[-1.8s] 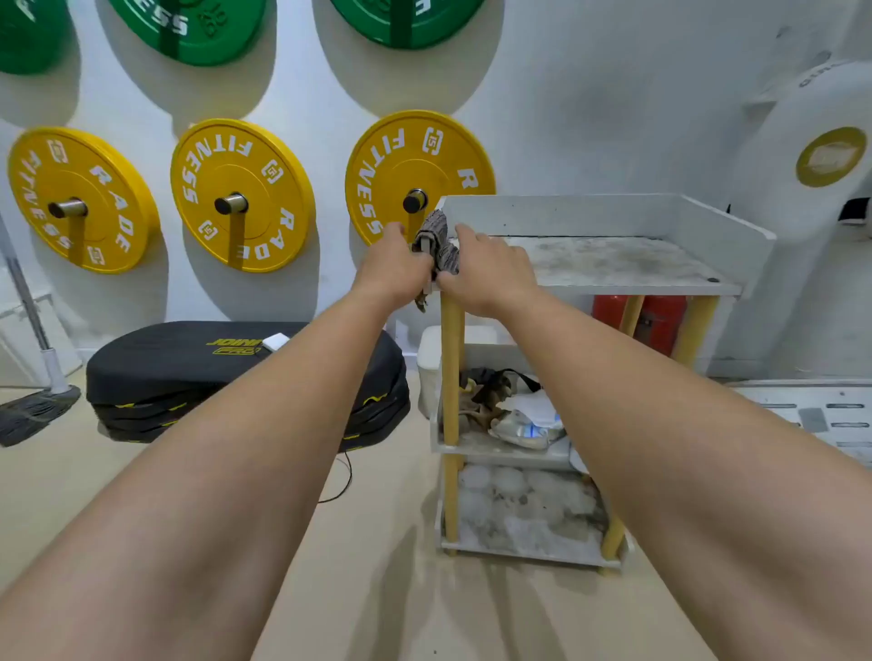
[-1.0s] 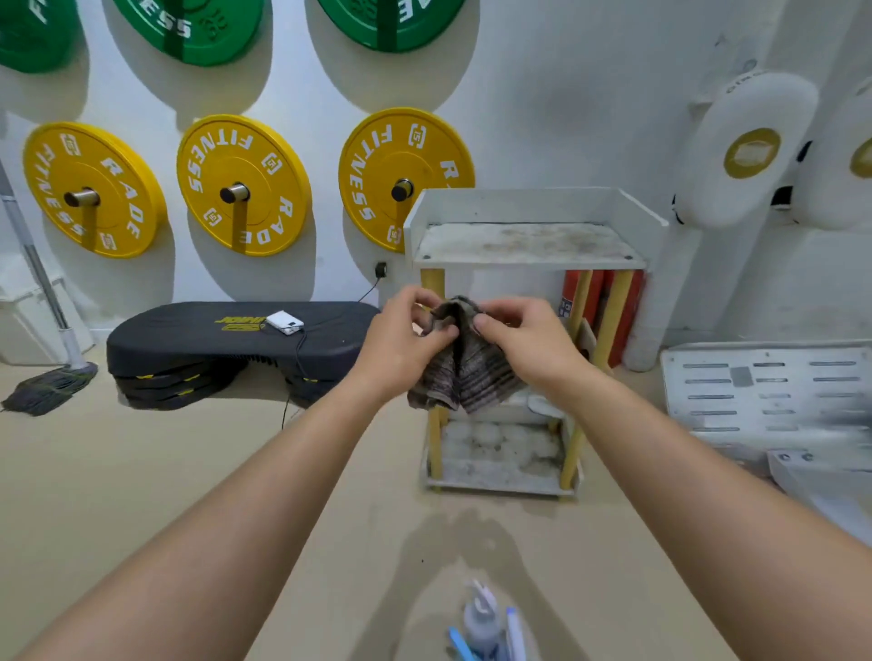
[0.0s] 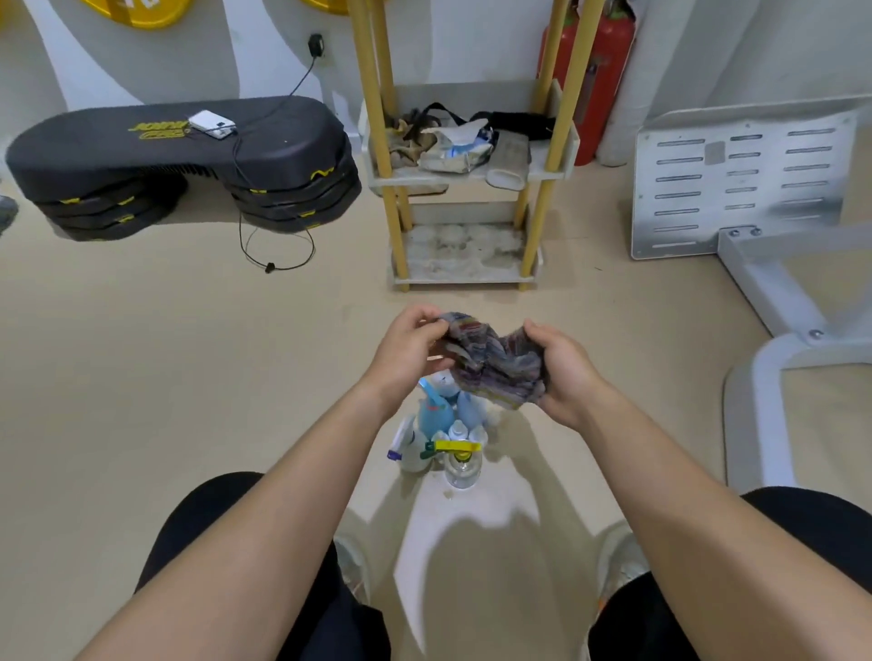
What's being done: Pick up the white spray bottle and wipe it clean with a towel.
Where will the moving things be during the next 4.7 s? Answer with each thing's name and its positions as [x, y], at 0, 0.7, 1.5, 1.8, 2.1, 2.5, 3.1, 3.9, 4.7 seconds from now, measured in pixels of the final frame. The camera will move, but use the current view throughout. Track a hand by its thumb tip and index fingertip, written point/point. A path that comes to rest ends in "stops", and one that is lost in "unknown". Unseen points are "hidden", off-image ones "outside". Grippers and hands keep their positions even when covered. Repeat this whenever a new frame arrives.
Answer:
gray striped towel: [493, 361] [498, 433] [488, 406] [487, 408] [466, 415] [505, 416] [498, 400] [500, 325] [467, 301]
white spray bottle with blue trigger: [413, 448] [413, 448] [406, 435] [397, 428] [363, 409] [412, 360] [446, 310] [419, 296] [426, 292]
left hand: [439, 325]/[444, 325] [395, 419]/[384, 405] [408, 434]/[404, 433] [394, 420]/[394, 421] [372, 376]/[378, 375] [405, 292]/[406, 284] [432, 239]/[430, 237] [407, 273]/[431, 292] [430, 284]/[453, 296]
right hand: [520, 324]/[514, 340] [498, 409]/[502, 401] [493, 397]/[500, 383] [493, 392]/[500, 379] [470, 398]/[470, 387] [514, 399]/[477, 351] [463, 372]/[461, 328] [495, 298]/[507, 287] [448, 341]/[450, 298]

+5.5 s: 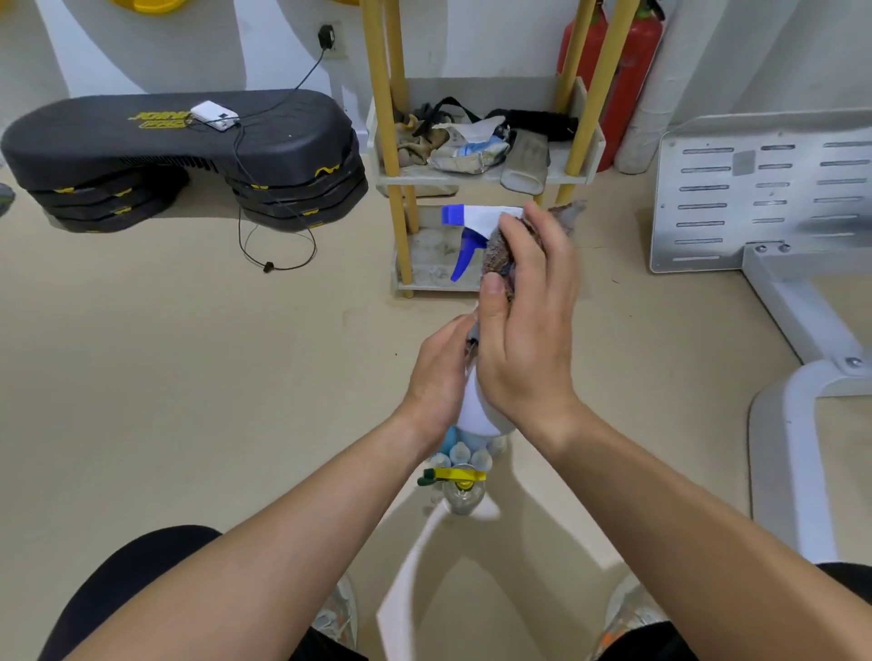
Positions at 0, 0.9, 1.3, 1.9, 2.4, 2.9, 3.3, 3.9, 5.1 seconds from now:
gray striped towel: [501, 259] [570, 277] [568, 274] [510, 274] [495, 278] [465, 335] stops
white spray bottle with blue trigger: [478, 341] [512, 376] [509, 375] [488, 364] [487, 363] [446, 337] [452, 333] [440, 317] [448, 323]
left hand: [478, 319]/[499, 341] [521, 352]/[500, 386] [519, 350]/[506, 381] [494, 331]/[491, 368] [489, 323]/[495, 358] [438, 306]/[458, 325] [444, 301]/[464, 317] [449, 299]/[445, 309] [460, 300]/[467, 312]
right hand: [498, 271]/[509, 221] [599, 192]/[570, 255] [568, 228]/[557, 265] [506, 279]/[532, 222] [512, 287]/[503, 226] [477, 335]/[461, 293] [493, 332]/[486, 289] [480, 359]/[471, 309] [480, 344]/[477, 300]

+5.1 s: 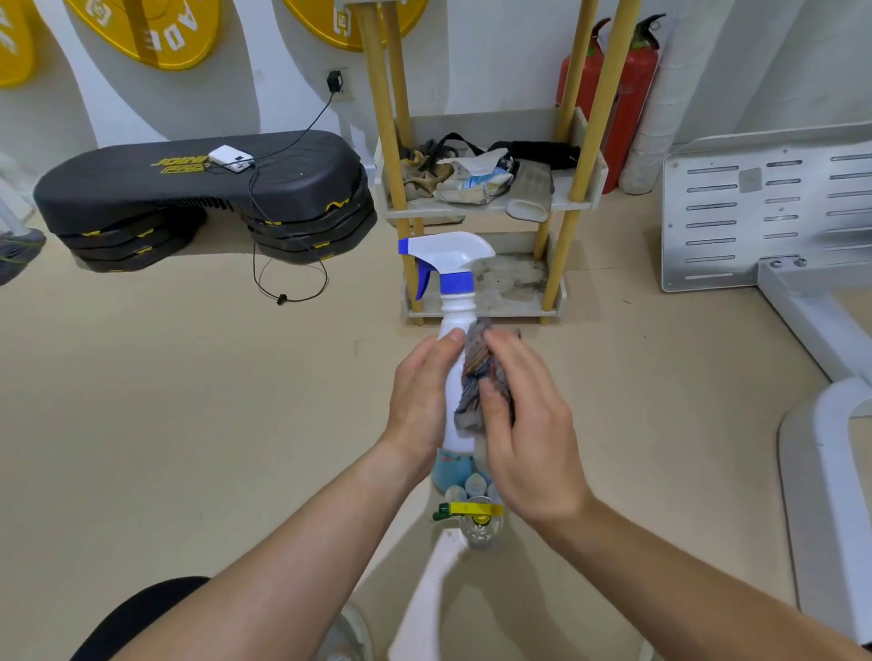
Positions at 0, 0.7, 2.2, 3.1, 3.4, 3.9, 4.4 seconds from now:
gray striped towel: [478, 375] [541, 289] [538, 312] [545, 335] [539, 301] [561, 278] [524, 312]
white spray bottle with blue trigger: [458, 357] [509, 401] [488, 392] [493, 405] [495, 394] [491, 381] [473, 361]
left hand: [468, 334]/[476, 346] [521, 387]/[518, 399] [513, 389]/[502, 374] [515, 411]/[493, 408] [516, 398]/[503, 385] [505, 373]/[494, 372] [484, 346]/[467, 361]
right hand: [490, 379]/[486, 334] [507, 318]/[536, 280] [515, 316]/[526, 267] [540, 337]/[529, 303] [526, 280]/[534, 274] [579, 264]/[568, 265] [503, 340]/[525, 277]

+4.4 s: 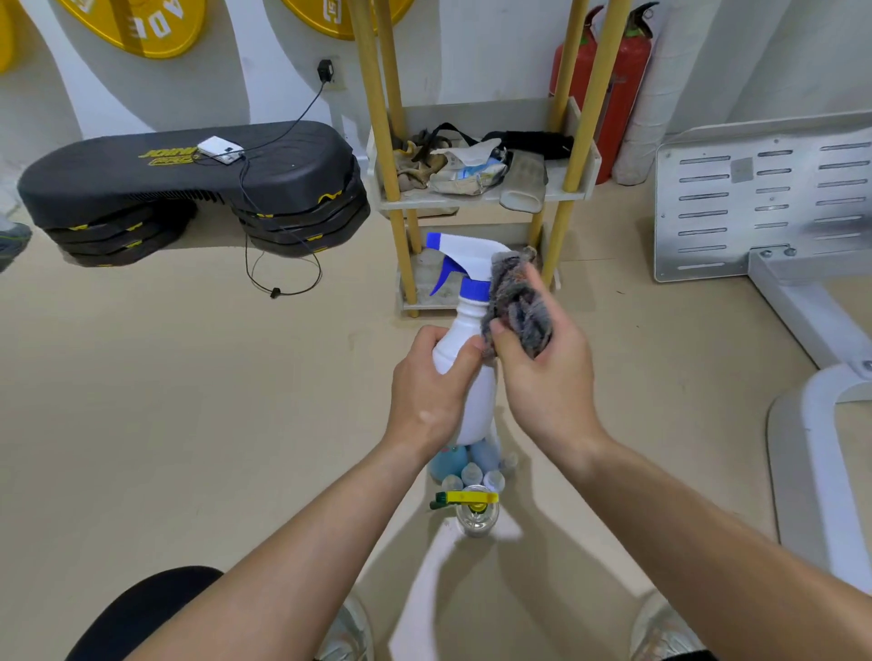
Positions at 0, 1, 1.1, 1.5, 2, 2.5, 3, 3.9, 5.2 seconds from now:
gray striped towel: [518, 303] [465, 351] [458, 345] [480, 333] [482, 312] [462, 322] [456, 324] [470, 332] [493, 335]
white spray bottle with blue trigger: [467, 352] [431, 319] [424, 315] [446, 340] [453, 341] [441, 341] [443, 348] [437, 339] [469, 366]
left hand: [478, 337]/[462, 352] [407, 303]/[433, 321] [408, 305]/[435, 321] [417, 311]/[442, 330] [438, 305]/[467, 322] [441, 299]/[471, 306] [437, 318]/[467, 325] [426, 290]/[450, 308] [467, 339]/[478, 347]
right hand: [497, 331]/[519, 267] [451, 381]/[461, 315] [441, 384]/[439, 320] [481, 347]/[478, 307] [490, 332]/[486, 288] [468, 343]/[463, 290] [458, 356]/[451, 306] [468, 354]/[471, 308] [487, 347]/[476, 317]

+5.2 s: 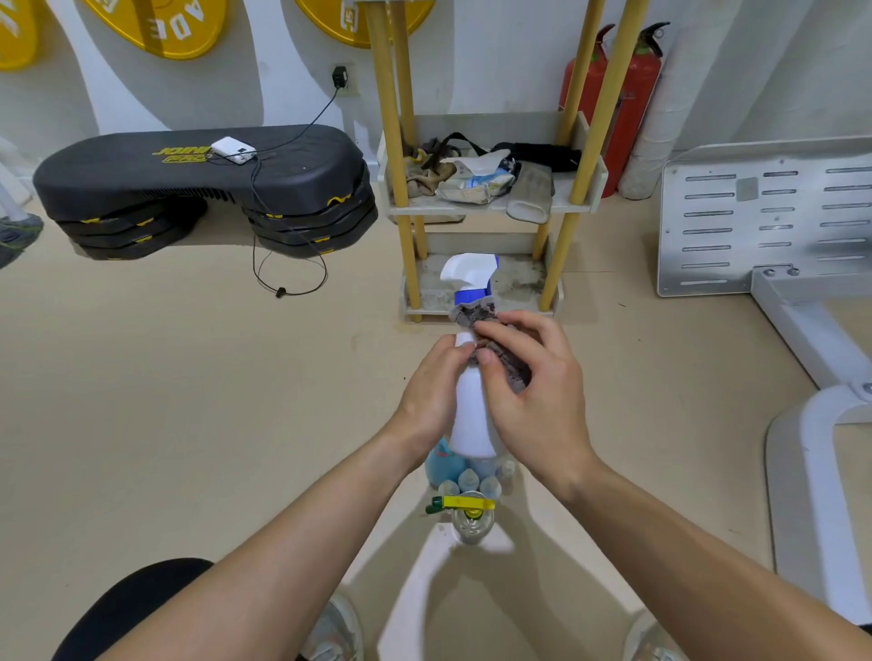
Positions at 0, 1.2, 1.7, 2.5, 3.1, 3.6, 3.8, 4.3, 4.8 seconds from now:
gray striped towel: [496, 341] [493, 300] [517, 366] [515, 322] [541, 313] [516, 342] [505, 348] [521, 317] [505, 341]
white spray bottle with blue trigger: [471, 371] [488, 380] [476, 360] [463, 364] [484, 395] [478, 380] [466, 370] [483, 373] [476, 370]
left hand: [471, 344]/[481, 353] [491, 350]/[486, 359] [464, 320]/[470, 342] [442, 319]/[461, 325] [487, 347]/[498, 354] [467, 331]/[486, 331] [452, 317]/[469, 318] [484, 326]/[485, 326] [474, 323]/[479, 318]
right hand: [489, 352]/[480, 323] [508, 318]/[492, 296] [518, 333]/[497, 325] [494, 319]/[508, 300] [561, 277]/[542, 260] [536, 290]/[513, 283] [510, 307]/[494, 303] [504, 310]/[510, 294] [486, 336]/[483, 331]

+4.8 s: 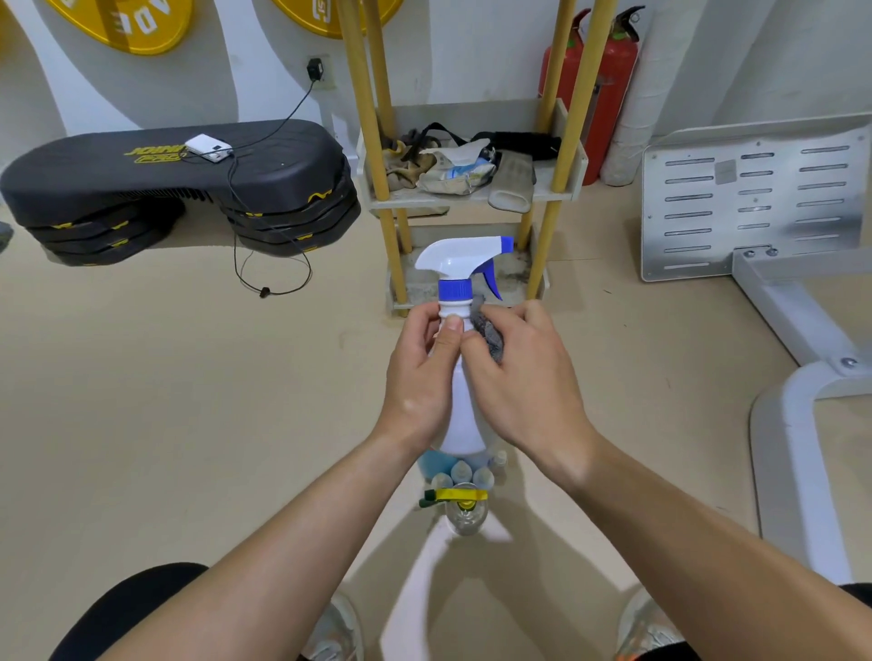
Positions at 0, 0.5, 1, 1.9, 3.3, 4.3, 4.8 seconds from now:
gray striped towel: [489, 331] [473, 357] [462, 313] [498, 310] [495, 394] [478, 369] [365, 415]
white spray bottle with blue trigger: [461, 361] [423, 323] [419, 318] [408, 308] [435, 327] [405, 340] [322, 397]
left hand: [457, 314]/[462, 309] [391, 276]/[401, 281] [420, 284]/[427, 293] [403, 275]/[413, 291] [436, 301]/[435, 305] [399, 304]/[402, 311] [322, 371]/[327, 396]
right hand: [470, 327]/[467, 322] [475, 328]/[459, 299] [481, 303]/[466, 269] [504, 311]/[509, 284] [488, 349]/[463, 346] [482, 325]/[477, 350] [360, 388]/[360, 390]

